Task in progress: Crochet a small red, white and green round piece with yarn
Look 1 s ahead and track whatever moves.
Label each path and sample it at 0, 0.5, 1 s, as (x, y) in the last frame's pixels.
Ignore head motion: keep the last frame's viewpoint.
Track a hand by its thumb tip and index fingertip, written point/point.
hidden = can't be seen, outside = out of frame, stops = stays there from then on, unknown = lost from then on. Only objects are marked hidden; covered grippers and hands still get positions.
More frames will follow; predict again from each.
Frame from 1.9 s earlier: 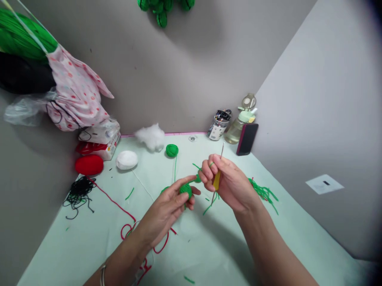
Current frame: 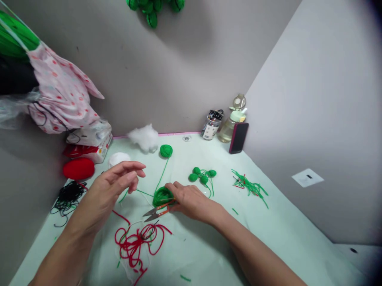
orange thread snips: (160, 211) (186, 206) (188, 203)
loose coil of green yarn: (163, 197) (148, 199) (137, 204)
left hand: (139, 170)/(143, 167) (111, 160)/(115, 158) (136, 189)/(136, 180)
right hand: (172, 207)/(168, 194) (204, 197)/(191, 182) (171, 234)/(171, 229)

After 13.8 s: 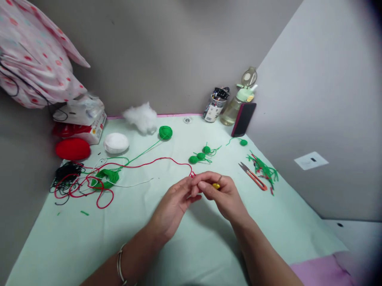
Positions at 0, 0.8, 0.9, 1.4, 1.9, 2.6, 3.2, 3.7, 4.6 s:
yellow-handled crochet hook: (216, 186) (212, 177) (211, 178) (209, 178) (210, 180) (213, 179) (215, 178) (227, 181) (229, 179)
loose red yarn: (170, 160) (178, 166) (179, 166) (179, 167) (180, 165) (180, 164) (182, 167) (180, 168) (179, 166)
left hand: (196, 177)/(202, 183) (193, 179)/(191, 182) (194, 181)/(191, 184) (188, 182)/(184, 189) (193, 180)/(191, 182) (187, 183)/(189, 183) (192, 183)/(189, 187) (189, 179)/(186, 184) (184, 175)/(182, 180)
right hand: (198, 179)/(193, 182) (194, 176)/(197, 180) (193, 177)/(196, 181) (193, 176)/(196, 179) (191, 176)/(194, 180) (190, 184)/(184, 187) (202, 168)/(192, 171) (230, 157)/(209, 157) (214, 177)/(206, 179)

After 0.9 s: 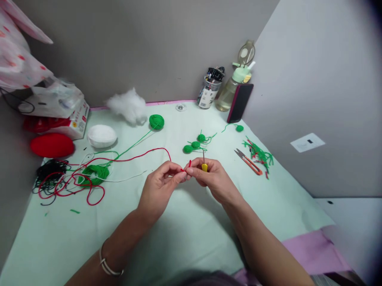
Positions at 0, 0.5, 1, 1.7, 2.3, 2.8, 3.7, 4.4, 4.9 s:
yellow-handled crochet hook: (205, 168) (203, 167) (203, 170) (206, 168) (209, 167) (221, 170) (222, 168) (225, 173) (216, 159)
loose red yarn: (169, 157) (170, 158) (171, 156) (172, 155) (174, 157) (172, 158) (170, 157) (184, 172) (187, 173)
left hand: (187, 172)/(184, 175) (180, 173)/(176, 180) (186, 171)/(184, 173) (181, 174)/(183, 174) (185, 174)/(182, 178) (182, 170)/(179, 175) (175, 166)/(174, 172) (183, 170)/(183, 176) (185, 172)/(184, 179)
right hand: (185, 168)/(189, 171) (184, 167)/(189, 169) (183, 166)/(187, 170) (184, 175)/(178, 178) (194, 158)/(185, 161) (224, 143)/(202, 145) (206, 167)/(198, 169) (205, 170)/(193, 169) (203, 162)/(196, 163)

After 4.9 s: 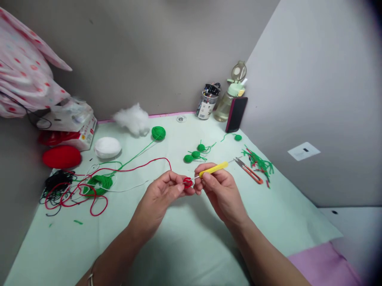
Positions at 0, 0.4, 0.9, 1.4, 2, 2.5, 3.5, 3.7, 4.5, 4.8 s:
yellow-handled crochet hook: (214, 169) (216, 173) (222, 181) (228, 184) (223, 186) (227, 181) (211, 219) (232, 184) (230, 193) (224, 179)
loose red yarn: (187, 182) (194, 184) (196, 196) (190, 179) (186, 181) (187, 181) (181, 175) (182, 177) (185, 175) (185, 182)
left hand: (185, 181)/(185, 188) (187, 184)/(176, 189) (153, 150)/(163, 185) (192, 182)/(195, 166) (197, 188)/(188, 159) (201, 200)/(192, 160) (197, 187)/(186, 161) (190, 180)/(190, 165) (189, 179)/(189, 167) (197, 184)/(191, 165)
right hand: (202, 172)/(196, 172) (202, 175)/(195, 176) (208, 188)/(197, 189) (204, 182)/(198, 179) (200, 184)/(192, 182) (205, 180)/(198, 178) (193, 192)/(184, 183) (207, 181)/(199, 177) (204, 183)/(194, 179) (205, 177)/(197, 178)

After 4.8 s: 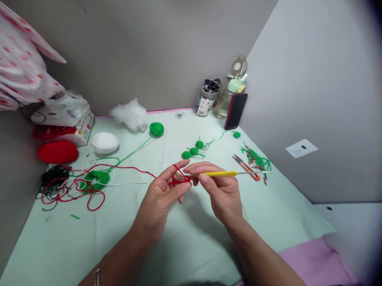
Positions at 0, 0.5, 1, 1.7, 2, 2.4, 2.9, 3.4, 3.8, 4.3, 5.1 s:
yellow-handled crochet hook: (220, 174) (221, 173) (222, 175) (221, 177) (221, 177) (233, 170) (228, 174) (227, 175) (203, 221) (227, 169) (215, 179)
left hand: (193, 180)/(188, 161) (190, 177)/(190, 165) (189, 174)/(191, 168) (193, 179)/(192, 163) (191, 177)/(189, 162) (187, 175)/(183, 160) (188, 181)/(184, 160) (188, 182)/(178, 152) (196, 188)/(179, 154) (189, 183)/(187, 158) (195, 183)/(192, 165)
right hand: (201, 172)/(193, 172) (200, 173)/(191, 171) (199, 174)/(191, 173) (197, 177)/(189, 175) (197, 175)/(189, 174) (214, 168)/(206, 168) (207, 174)/(197, 175) (205, 176)/(195, 178) (188, 191)/(173, 186) (211, 169)/(203, 172) (195, 176)/(188, 176)

